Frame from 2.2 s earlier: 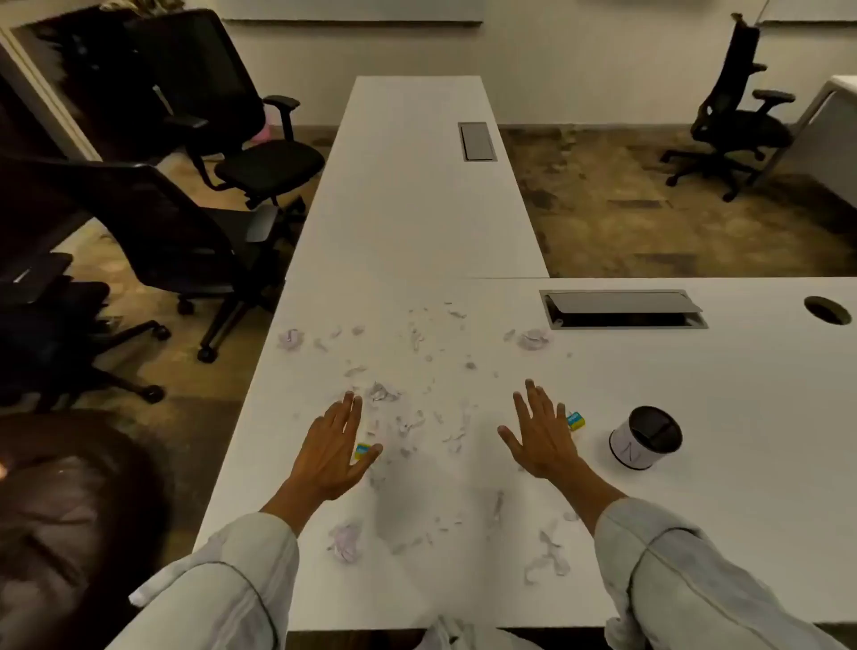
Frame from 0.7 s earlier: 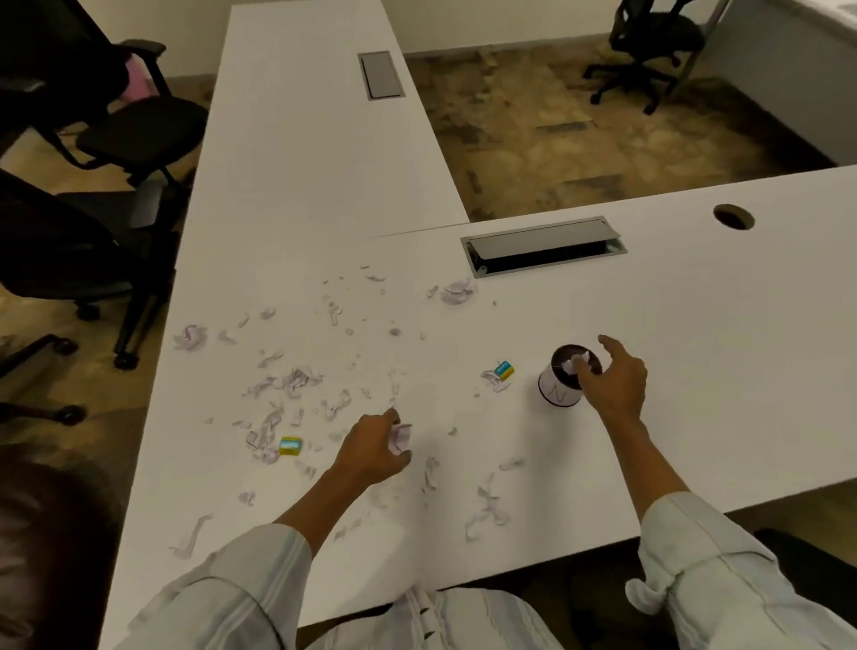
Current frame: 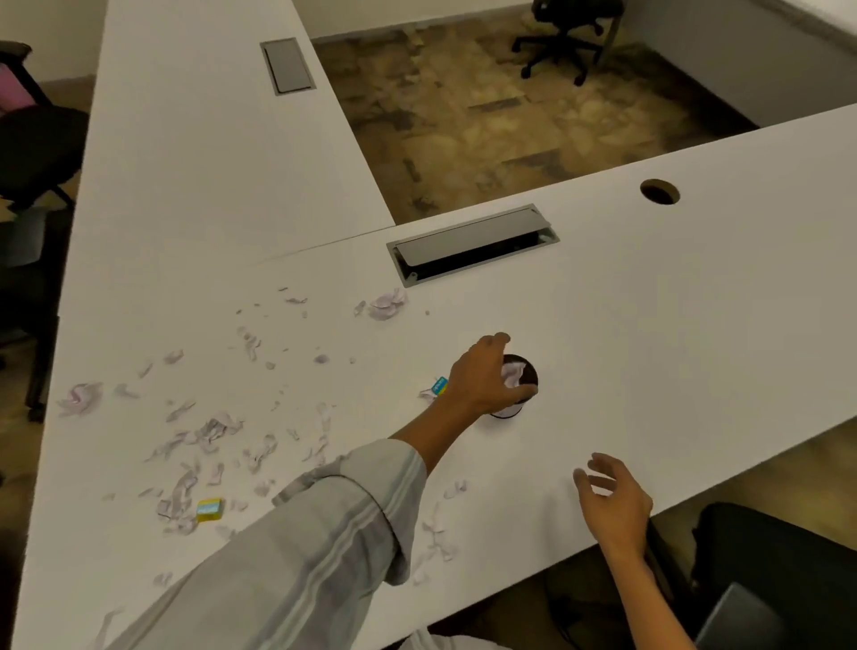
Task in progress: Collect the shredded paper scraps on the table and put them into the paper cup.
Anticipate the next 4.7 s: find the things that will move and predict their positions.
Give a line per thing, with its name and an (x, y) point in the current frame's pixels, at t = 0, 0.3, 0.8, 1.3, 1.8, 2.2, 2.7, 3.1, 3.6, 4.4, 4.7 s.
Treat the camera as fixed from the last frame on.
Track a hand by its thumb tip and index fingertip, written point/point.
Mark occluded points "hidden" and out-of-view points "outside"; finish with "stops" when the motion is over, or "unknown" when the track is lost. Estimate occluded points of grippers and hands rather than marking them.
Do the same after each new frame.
crumpled paper ball: (387, 306) (387, 306) (406, 314) (425, 324) (531, 365) (511, 386) (511, 386) (511, 386) hidden hidden hidden
left hand: (535, 387)/(506, 340) (459, 372)/(433, 341) (387, 325)/(403, 280) (422, 321)/(434, 312) (524, 380)/(538, 371) (458, 413)/(460, 382) (359, 576)/(366, 507) (357, 564)/(371, 555) (478, 403)/(485, 405) (380, 524)/(370, 469) (352, 596)/(305, 530)
right hand: (577, 473)/(591, 458) (544, 441)/(553, 427) (507, 462)/(510, 450) (497, 448)/(498, 434) (504, 453)/(510, 440) (477, 489)/(492, 461) (410, 588)/(406, 522) (435, 547)/(424, 541) (515, 376)/(513, 368) (446, 521)/(459, 484) (427, 594)/(434, 541)

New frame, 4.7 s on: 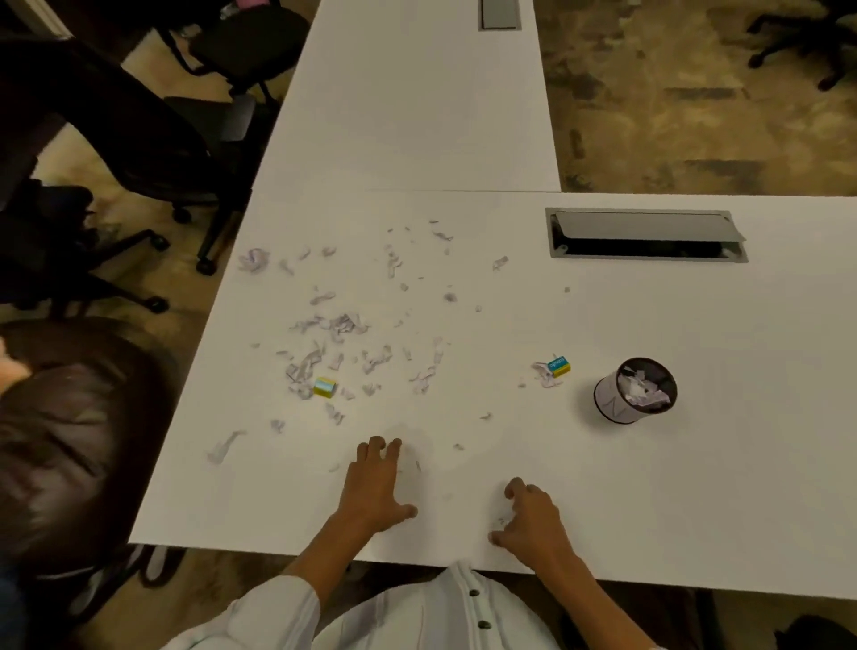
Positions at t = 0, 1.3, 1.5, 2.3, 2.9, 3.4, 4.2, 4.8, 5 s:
small yellow and blue eraser: (324, 386) (324, 386) (324, 386) (324, 386) (357, 421) (449, 402) (632, 366) (649, 378) (648, 379)
small blue and yellow eraser: (558, 366) (435, 410) (431, 411) (419, 396) (411, 419) (498, 403) (668, 372) hidden hidden
shredded paper scraps: (354, 340) (354, 340) (354, 340) (353, 353) (366, 384) (378, 401) (364, 330) stops
left hand: (421, 510)/(396, 438) (395, 487)/(342, 426) (384, 496)/(338, 423) (352, 435)/(295, 370) (369, 495)/(364, 412) (372, 447)/(383, 438) (647, 380)/(652, 337) (669, 401)/(660, 342) (612, 382)/(594, 329)
right hand: (485, 542)/(504, 502) (412, 443)/(431, 407) (422, 453)/(455, 403) (401, 430)/(430, 373) (389, 466)/(386, 429) (425, 439)/(418, 442) (651, 380)/(667, 361) (724, 387)/(736, 378) (680, 350)/(690, 342)

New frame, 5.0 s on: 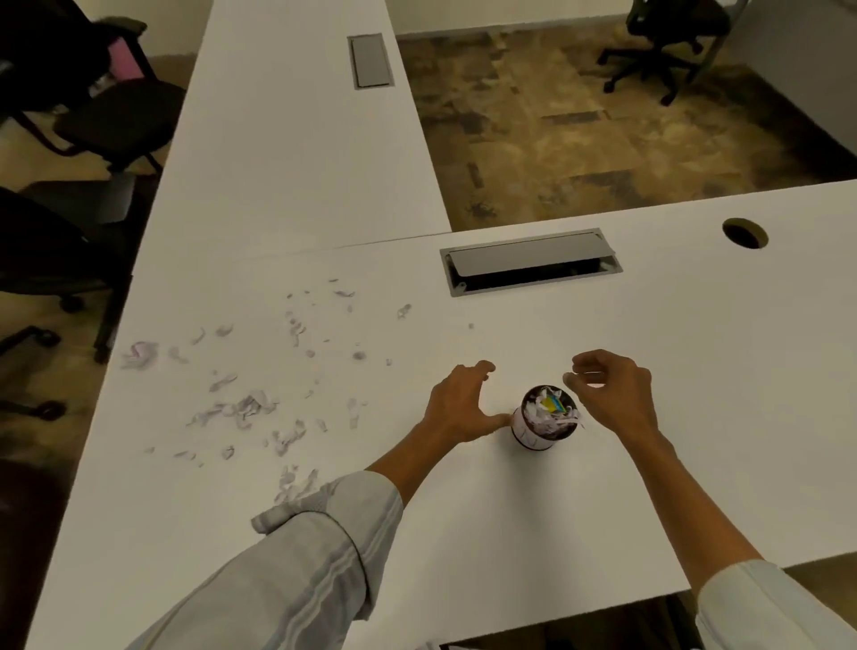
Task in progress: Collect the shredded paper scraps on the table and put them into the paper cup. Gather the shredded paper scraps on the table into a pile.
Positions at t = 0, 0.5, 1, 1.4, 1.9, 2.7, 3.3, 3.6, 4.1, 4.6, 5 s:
crumpled paper ball: (141, 354) (141, 354) (141, 354) (141, 352) (197, 338) (234, 384) (265, 424) (265, 424) (281, 436) (278, 439) hidden
shredded paper scraps: (261, 413) (287, 426) (258, 412) (267, 403) (268, 396) (277, 405) (278, 434) (285, 439) (296, 437) (290, 444) (296, 449)
left hand: (513, 419)/(491, 368) (298, 428)/(242, 398) (222, 402)/(167, 381) (187, 357)/(129, 347) (258, 365)/(222, 335) (290, 357)/(275, 335) (207, 373)/(168, 372) (235, 384)/(203, 374) (293, 431)/(263, 401) (214, 420)/(176, 409) (266, 432)/(233, 403)
right hand: (565, 377)/(572, 367) (429, 383)/(464, 370) (352, 379)/(382, 350) (419, 318)/(452, 307) (324, 337)/(351, 311) (298, 356)/(296, 333) (334, 306)/(343, 282) (319, 338)/(326, 316) (319, 421)/(331, 389) (374, 329)/(403, 307) (314, 391)/(332, 362)

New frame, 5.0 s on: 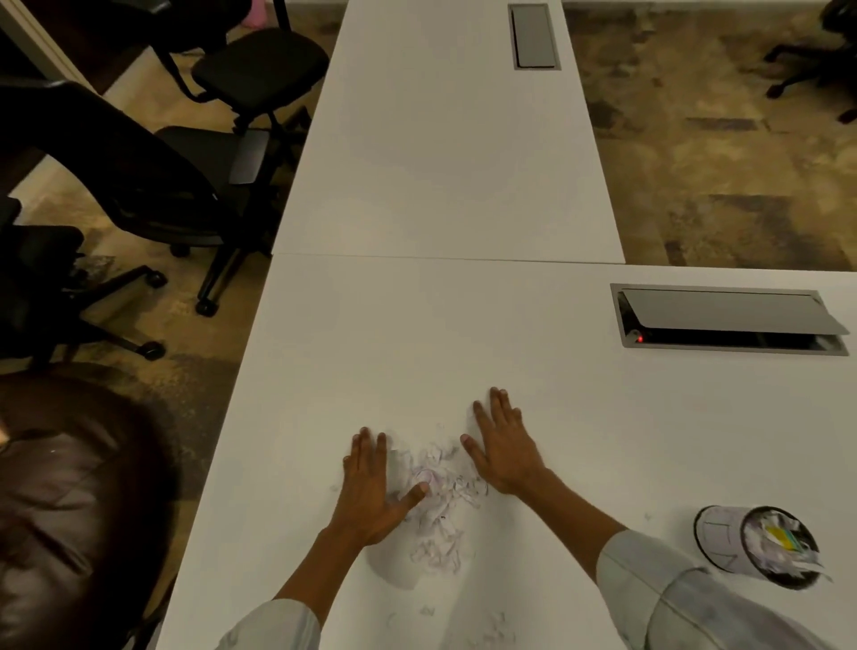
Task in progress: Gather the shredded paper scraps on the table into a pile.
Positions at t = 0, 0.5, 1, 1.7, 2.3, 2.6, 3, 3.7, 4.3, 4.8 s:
shredded paper scraps: (439, 499) (447, 550) (451, 588) (451, 588) (449, 609) (447, 597) (451, 596) (462, 609) (463, 633) (457, 623)
left hand: (423, 484)/(378, 430) (475, 604)/(434, 511) (417, 571)/(356, 496) (415, 537)/(353, 473) (451, 583)/(417, 511) (423, 515)/(369, 469) (459, 590)/(417, 518) (464, 567)/(426, 488) outside/(440, 560) outside/(403, 572)
right hand: (465, 436)/(482, 401) (459, 545)/(466, 497) (497, 505)/(515, 460) (432, 454)/(454, 414) (449, 557)/(447, 505) (498, 479)/(517, 444) (475, 608)/(480, 547) (534, 537)/(564, 503) (484, 637)/(492, 560) outside/(503, 565)

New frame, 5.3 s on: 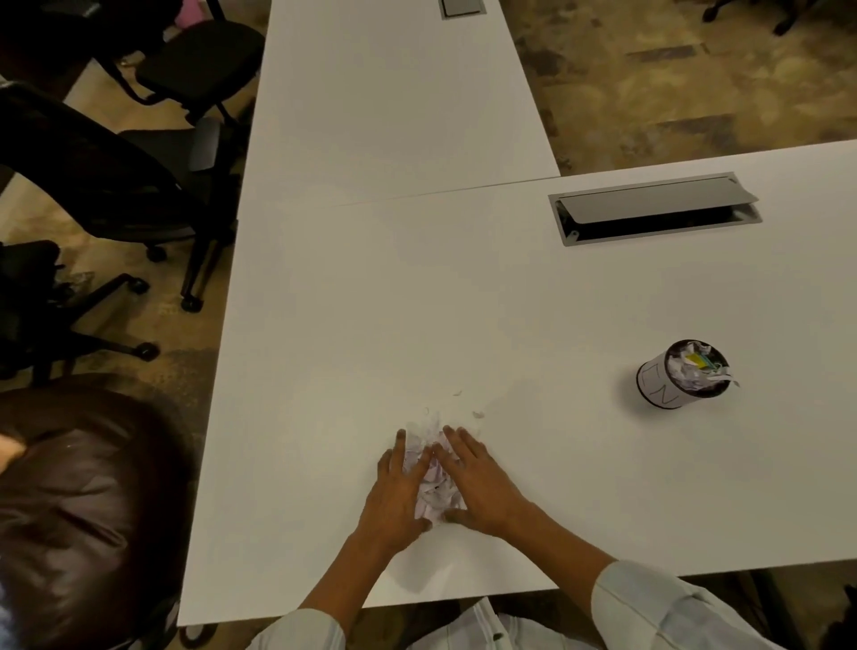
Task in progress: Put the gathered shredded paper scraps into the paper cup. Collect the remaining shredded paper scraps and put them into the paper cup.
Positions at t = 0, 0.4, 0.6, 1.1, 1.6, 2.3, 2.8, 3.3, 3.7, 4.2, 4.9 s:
shredded paper scraps: (435, 477) (439, 482) (443, 474) (502, 404) (659, 368) (718, 362) (696, 359) (680, 374) (698, 371) stops
left hand: (448, 518)/(425, 439) (438, 477)/(441, 461) (425, 465)/(436, 447) (496, 411)/(497, 389) (656, 371)/(654, 348) (715, 360)/(711, 330) (697, 373)/(698, 341) (647, 382)/(634, 340) (660, 425)/(631, 377) (623, 387)/(628, 390) (692, 379)/(674, 339)
right hand: (434, 515)/(434, 440) (453, 484)/(441, 463) (463, 459)/(452, 466) (556, 399)/(556, 391) (718, 345)/(716, 338) (742, 364)/(739, 353) (698, 367)/(696, 370) (691, 367)/(680, 364) (739, 349)/(728, 333) (716, 354)/(711, 353) (773, 359)/(774, 345)

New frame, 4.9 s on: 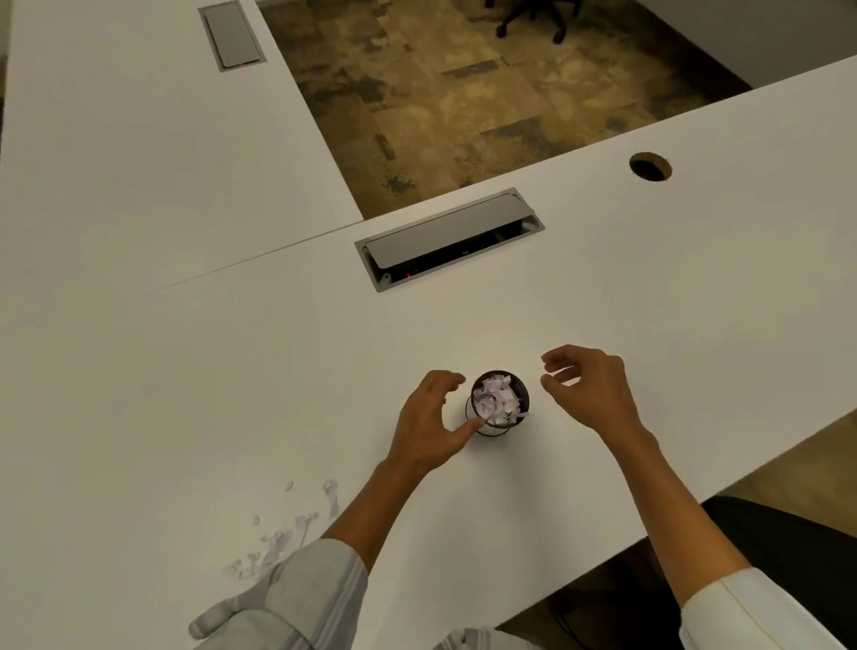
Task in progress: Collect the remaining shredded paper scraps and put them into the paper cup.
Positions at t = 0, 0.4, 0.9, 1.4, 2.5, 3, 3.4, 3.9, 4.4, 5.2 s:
small bunch of paper shreds: (281, 540) (281, 540) (290, 569) (298, 587) (365, 502) (501, 391) stops
left hand: (483, 419)/(463, 382) (370, 531)/(327, 466) outside/(215, 568) (292, 645)/(247, 574) (324, 542)/(340, 542) (493, 397)/(498, 397) (478, 415)/(463, 374) (297, 540)/(262, 493) (294, 618)/(218, 558) outside/(272, 562)
right hand: (545, 379)/(544, 365) (409, 469)/(414, 429) (299, 542)/(307, 482) (258, 549)/(260, 488) (382, 508)/(381, 499) (512, 392)/(504, 384) (535, 400)/(531, 355) (424, 441)/(417, 423) (393, 524)/(412, 480) (308, 591)/(292, 543)

